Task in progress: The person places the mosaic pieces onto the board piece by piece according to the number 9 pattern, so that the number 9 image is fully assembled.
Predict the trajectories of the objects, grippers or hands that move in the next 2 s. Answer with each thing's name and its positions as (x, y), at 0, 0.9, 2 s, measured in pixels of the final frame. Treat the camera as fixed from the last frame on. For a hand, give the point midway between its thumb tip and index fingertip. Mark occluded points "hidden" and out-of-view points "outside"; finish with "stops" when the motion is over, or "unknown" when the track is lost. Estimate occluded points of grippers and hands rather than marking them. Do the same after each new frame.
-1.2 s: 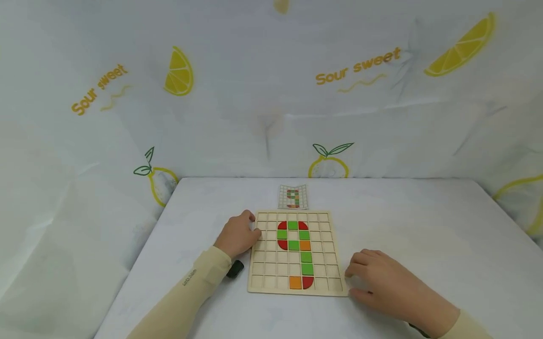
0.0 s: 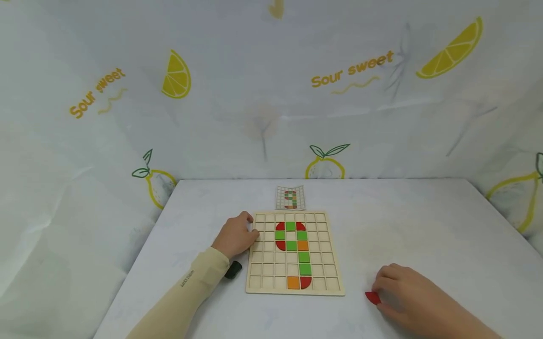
red quarter-circle mosaic tile: (372, 298) (305, 272) (280, 281)
right hand: (383, 304) (315, 278) (289, 285)

